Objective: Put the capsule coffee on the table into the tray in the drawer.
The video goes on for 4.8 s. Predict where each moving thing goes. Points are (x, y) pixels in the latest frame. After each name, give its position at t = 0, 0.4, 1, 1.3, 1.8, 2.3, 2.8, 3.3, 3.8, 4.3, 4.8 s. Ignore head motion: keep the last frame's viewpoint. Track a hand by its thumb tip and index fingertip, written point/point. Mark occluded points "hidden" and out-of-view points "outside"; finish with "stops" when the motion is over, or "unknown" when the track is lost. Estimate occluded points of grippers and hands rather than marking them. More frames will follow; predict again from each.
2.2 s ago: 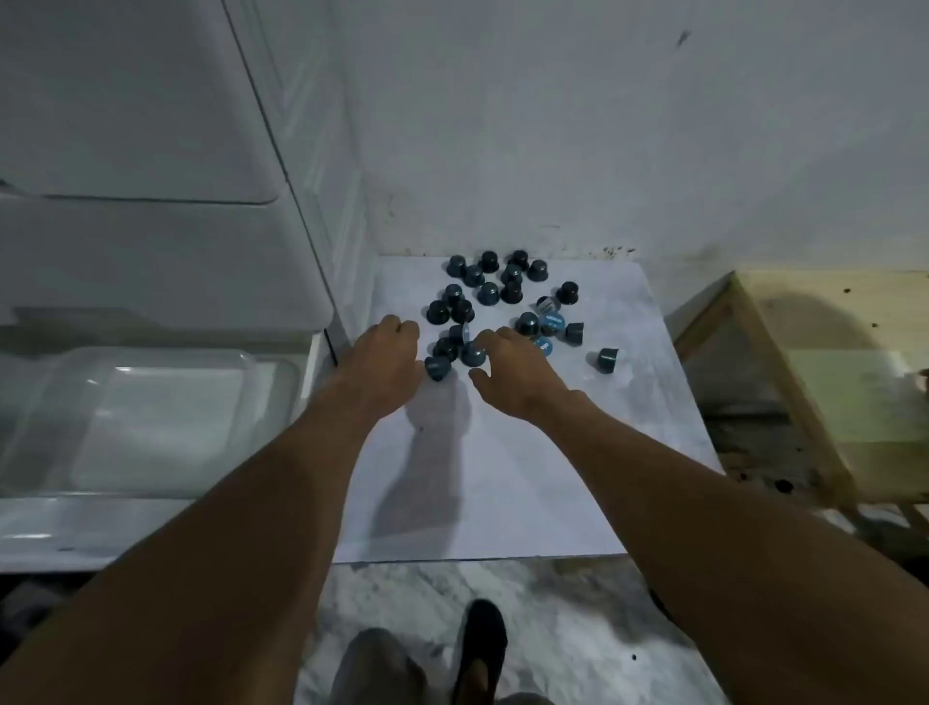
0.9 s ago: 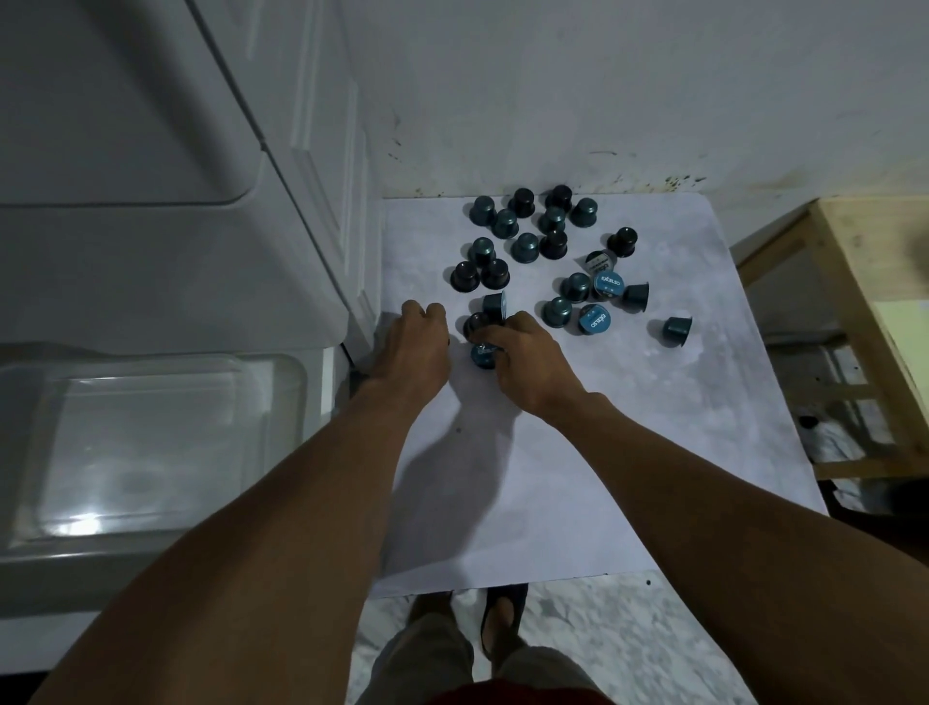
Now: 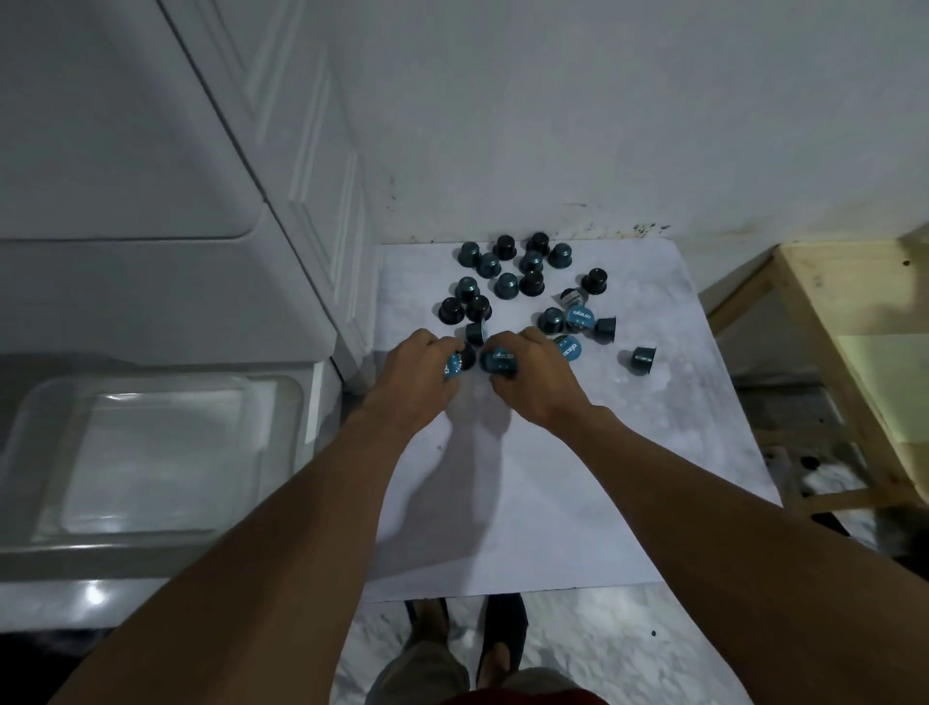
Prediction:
teal coffee capsule: (453, 365) (433, 373) (76, 640) outside outside outside outside (39, 502) (52, 516) (48, 521) (37, 521)
teal coffee capsule: (498, 360) (497, 351) (299, 477) (82, 572) (83, 450) (119, 434) (93, 454) (95, 498) (87, 512) (78, 518) (72, 518)
left hand: (455, 375)/(457, 339) (443, 392)/(429, 335) (184, 570)/(151, 522) outside outside (7, 472)/(13, 425) outside/(29, 447) (31, 525)/(64, 478) (37, 520)/(68, 492) (28, 518)/(63, 496) (27, 512)/(53, 494)
right hand: (501, 378)/(490, 345) (499, 368)/(495, 325) (298, 505)/(295, 448) (96, 615)/(95, 569) (84, 475)/(89, 432) (123, 452)/(122, 424) (91, 473)/(103, 431) (90, 521)/(102, 480) (94, 513)/(94, 492) (85, 525)/(98, 498) (82, 522)/(87, 499)

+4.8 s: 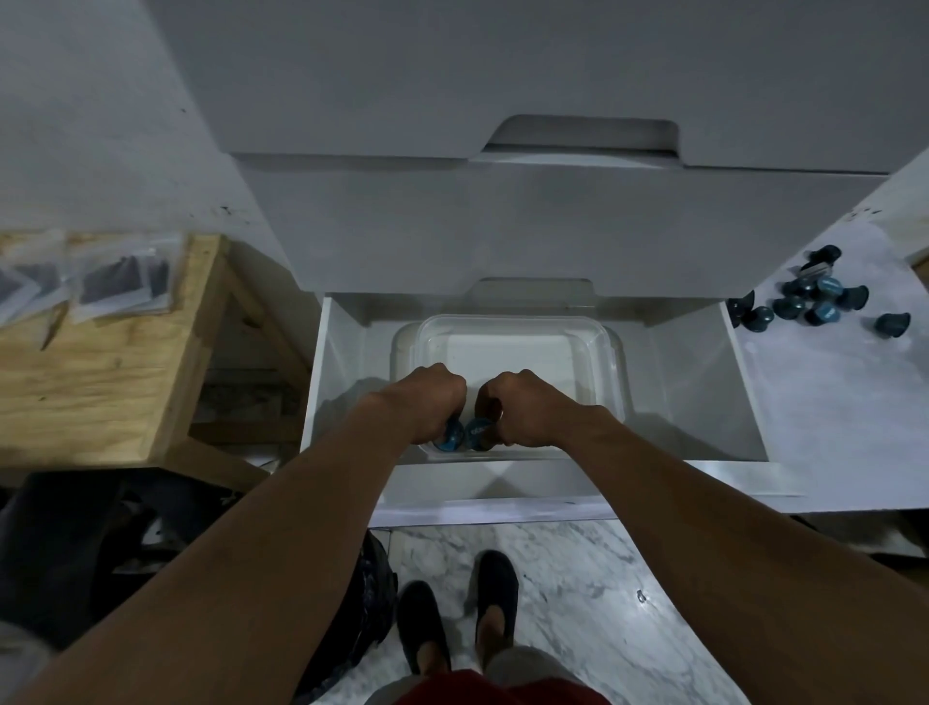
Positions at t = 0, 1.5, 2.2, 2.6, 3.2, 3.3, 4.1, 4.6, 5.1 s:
dark coffee capsule with blue lid: (730, 316) (730, 316) (730, 316) (730, 316) (730, 317) (726, 316) (748, 307) (817, 310) (879, 389)
coffee capsule with white lid: (758, 318) (758, 318) (758, 318) (758, 318) (759, 318) (754, 319) (786, 321) (872, 318) outside
left hand: (443, 427)/(450, 415) (817, 374)/(805, 320) outside (816, 324)/(804, 308) (751, 318)/(733, 293) (746, 317)/(727, 294) (769, 304)/(755, 295) (850, 317)/(840, 299) (917, 393)/(905, 388)
right hand: (491, 436)/(482, 419) (871, 385)/(891, 359) outside (879, 341)/(875, 313) (778, 314)/(770, 300) (773, 312)/(763, 305) (804, 317)/(800, 314) (886, 321)/(883, 305) outside

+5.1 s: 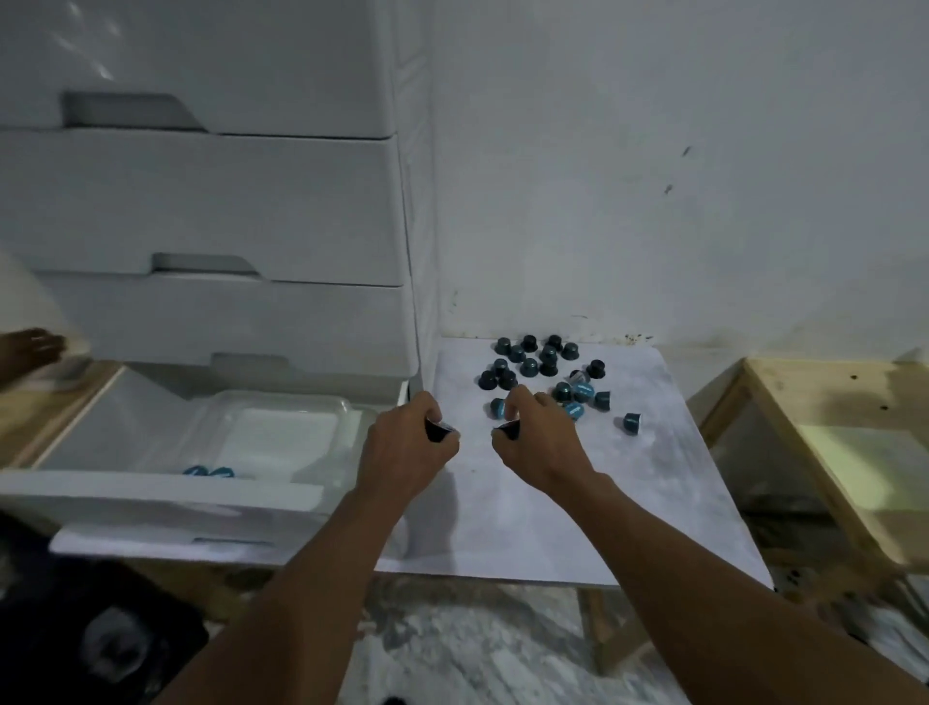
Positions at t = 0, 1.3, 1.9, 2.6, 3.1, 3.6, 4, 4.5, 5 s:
dark coffee capsule with blue lid: (437, 432) (249, 442) (257, 477) (253, 483) (246, 481) stops
coffee capsule with white lid: (509, 430) (291, 440) (295, 469) (280, 482) (272, 481) stops
left hand: (451, 433)/(436, 427) (241, 456)/(258, 428) (244, 474)/(264, 462) (243, 479)/(264, 472) (241, 480)/(250, 476) (246, 436)/(256, 422) (235, 412)/(244, 401) (327, 411)/(336, 399) (518, 410)/(517, 397)
right hand: (503, 428)/(512, 418) (277, 452)/(286, 427) (284, 481)/(293, 456) (276, 491)/(282, 472) (267, 491)/(275, 472) (282, 462)/(291, 452) (295, 423)/(309, 416) (387, 442)/(406, 424) (561, 442)/(569, 427)

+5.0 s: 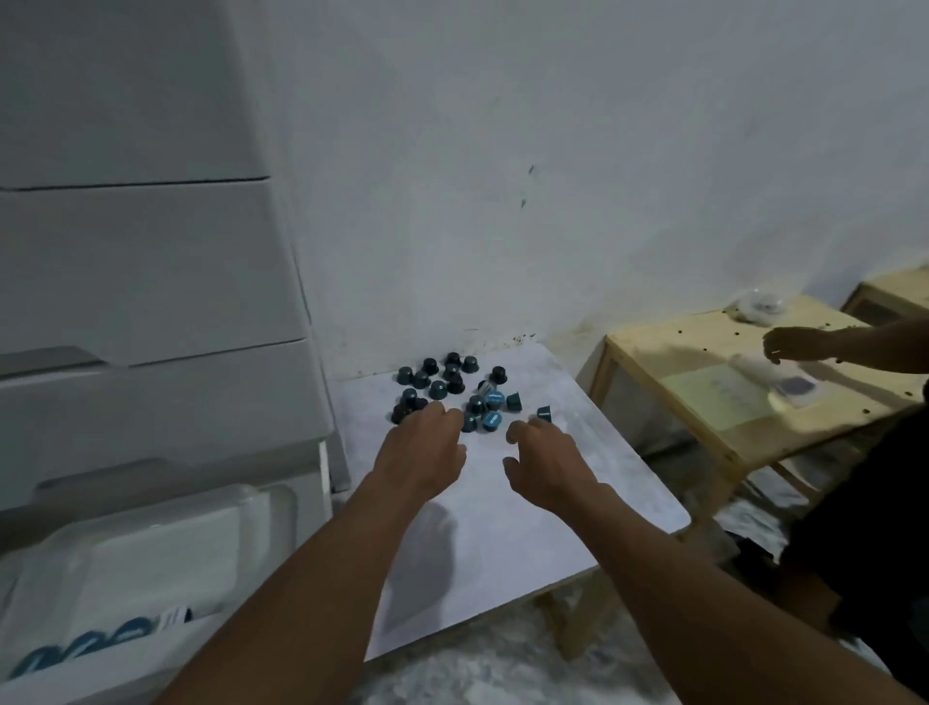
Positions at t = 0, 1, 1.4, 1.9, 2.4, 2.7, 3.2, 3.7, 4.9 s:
teal coffee capsule: (422, 434) (430, 430) (432, 424) (430, 423) (421, 414) (418, 441) (285, 499) (108, 576) (190, 569)
teal coffee capsule: (470, 422) (463, 422) (458, 422) (457, 421) (457, 403) (456, 422) (341, 465) (211, 554) (225, 568)
left hand: (462, 435)/(455, 422) (421, 425)/(426, 408) (427, 425)/(430, 401) (432, 419)/(427, 401) (414, 417)/(411, 403) (407, 447)/(405, 431) (271, 510)/(270, 485) (106, 602)/(121, 550) (191, 584)/(207, 554)
right hand: (508, 453)/(509, 436) (468, 405)/(463, 398) (462, 406)/(459, 405) (460, 409)/(457, 404) (463, 401)/(454, 382) (463, 426)/(455, 404) (347, 482)/(326, 448) (199, 577)/(198, 536) (223, 577)/(227, 558)

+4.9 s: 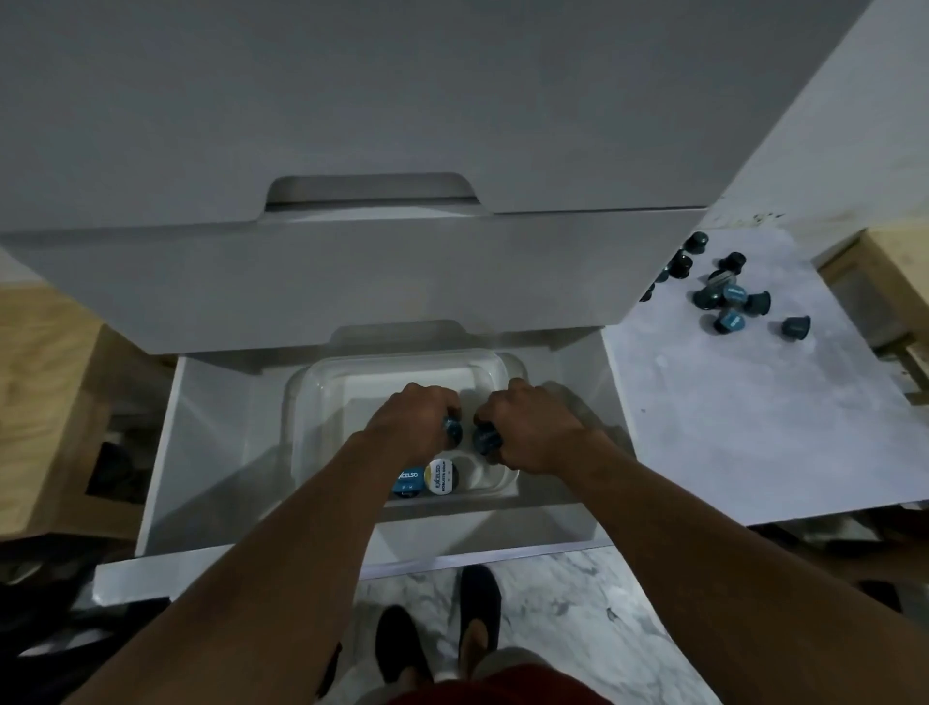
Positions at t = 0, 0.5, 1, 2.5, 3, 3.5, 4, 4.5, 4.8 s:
teal coffee capsule: (453, 430) (458, 443) (460, 463) (460, 472) stops
teal coffee capsule: (486, 438) (490, 444) (493, 461) stops
left hand: (452, 443)/(459, 416) (448, 435)/(460, 422) (454, 455)/(460, 439) (417, 470)/(426, 457) (410, 418)/(406, 408) (530, 414)/(518, 391) (808, 417)/(792, 372) (888, 372)/(872, 343) (799, 334)/(791, 310)
right hand: (490, 447)/(486, 427) (496, 441)/(483, 424) (496, 445)/(486, 438) (496, 462)/(483, 444) (485, 418)/(487, 415) (630, 414)/(626, 395) (873, 434)/(864, 408) outside/(918, 371) (857, 343)/(842, 312)

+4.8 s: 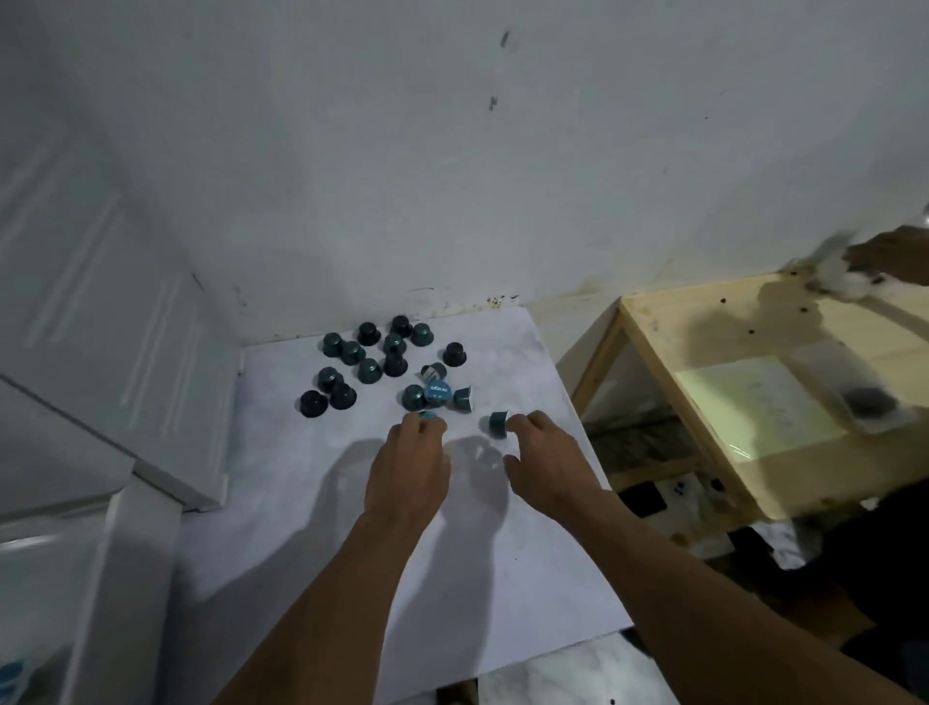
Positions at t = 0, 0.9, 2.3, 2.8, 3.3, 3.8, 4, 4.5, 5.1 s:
teal coffee capsule: (427, 416) (434, 421) outside outside outside outside outside outside outside
coffee capsule with white lid: (498, 424) (491, 415) outside outside outside outside outside outside outside
left hand: (442, 446)/(442, 417) (434, 421)/(432, 391) outside outside outside outside outside outside outside
right hand: (506, 449)/(499, 413) (482, 414)/(485, 400) outside outside outside outside outside outside outside

